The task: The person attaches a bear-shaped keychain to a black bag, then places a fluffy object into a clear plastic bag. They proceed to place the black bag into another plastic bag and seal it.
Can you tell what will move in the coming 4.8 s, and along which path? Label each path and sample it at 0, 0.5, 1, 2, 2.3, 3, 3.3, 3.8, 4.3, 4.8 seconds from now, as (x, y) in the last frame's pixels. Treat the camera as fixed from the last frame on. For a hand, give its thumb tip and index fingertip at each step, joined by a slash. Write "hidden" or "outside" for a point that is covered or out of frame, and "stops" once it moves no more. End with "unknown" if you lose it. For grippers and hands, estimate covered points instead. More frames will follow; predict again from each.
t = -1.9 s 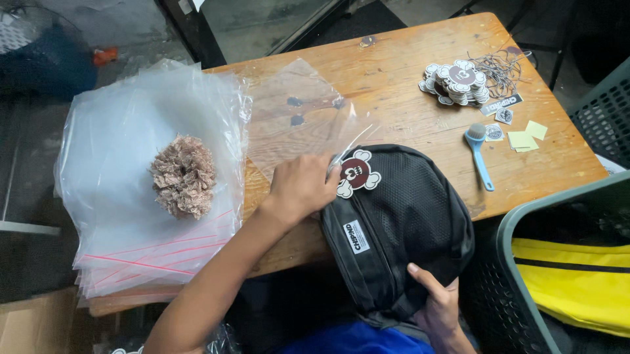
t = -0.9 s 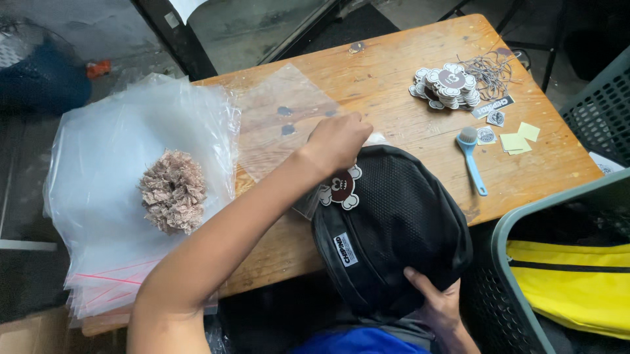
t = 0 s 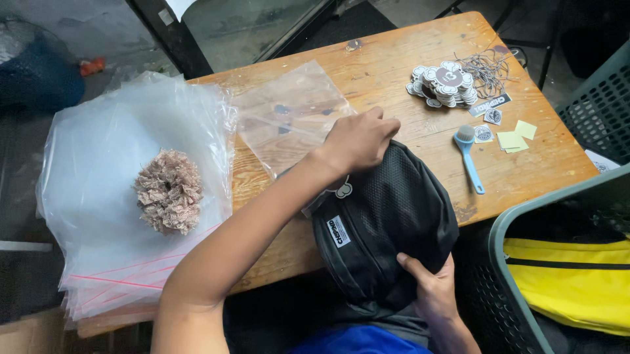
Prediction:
black pouch bag with tag: (382, 222) (376, 217) (358, 221) (338, 201) (331, 199) (330, 189) (316, 192) (303, 199) (316, 182) (316, 165)
clear plastic zip bag: (293, 120) (309, 125) (291, 142) (320, 165) (318, 168) (322, 169) (311, 173) (301, 181) (317, 176) (317, 166)
left hand: (392, 145)/(391, 143) (358, 173)/(341, 147) (309, 184)/(305, 185) (333, 215)/(331, 194) (336, 213)/(328, 195) (334, 225)/(321, 196) (302, 220)/(267, 206) (302, 276)/(268, 213) (308, 265)/(275, 206) (303, 238)/(273, 220)
right hand: (401, 260)/(416, 239) (398, 255)/(408, 230) (388, 260)/(381, 241) (383, 226)/(376, 207) (378, 220)/(369, 201) (375, 213)/(373, 190) (362, 230)/(361, 216) (362, 243)/(370, 203) (372, 250)/(378, 200) (374, 234)/(375, 198)

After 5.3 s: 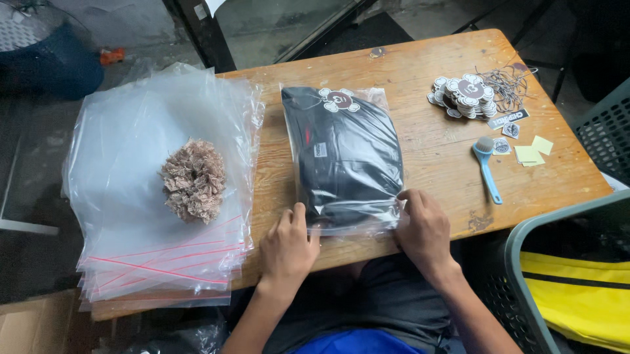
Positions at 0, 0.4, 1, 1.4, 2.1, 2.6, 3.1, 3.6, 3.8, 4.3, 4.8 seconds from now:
clear plastic zip bag: (343, 160) (341, 161) (342, 157) (338, 162) (351, 160) (356, 165) (356, 164) (341, 149) stops
left hand: (322, 236)/(302, 218) (344, 183)/(342, 157) (323, 218)/(325, 211) (338, 217)/(332, 220) (327, 224)/(317, 208) (331, 226)/(315, 208) (320, 233)/(312, 229) (324, 240)/(316, 205) (357, 206)/(330, 160) (358, 219)/(331, 169) (359, 220)/(337, 168)
right hand: (407, 225)/(401, 204) (370, 244)/(359, 197) (379, 224)/(388, 220) (311, 173)/(308, 147) (308, 177)/(319, 152) (331, 230)/(339, 187) (404, 235)/(399, 198) (402, 219)/(395, 174) (355, 176)/(366, 139) (343, 188)/(355, 145) (375, 179)/(376, 145)

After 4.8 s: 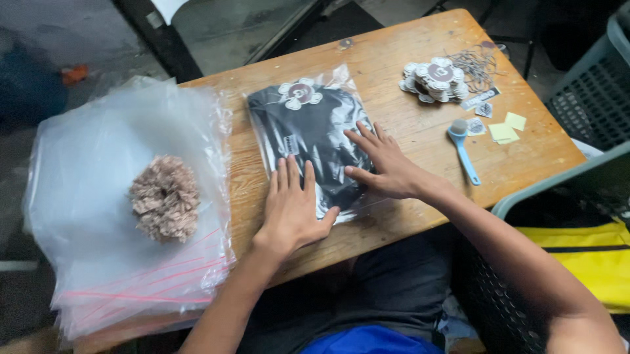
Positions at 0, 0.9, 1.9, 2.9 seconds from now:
small square logo sticker with yellow backing: (501, 132) (510, 125) (357, 215) (311, 129)
left hand: (338, 220)/(309, 169) (468, 189)/(470, 175) (316, 214)/(312, 208) (311, 206)/(310, 209)
right hand: (347, 176)/(345, 141) (499, 134)/(505, 140) (373, 224)/(365, 221) (297, 168)/(312, 131)

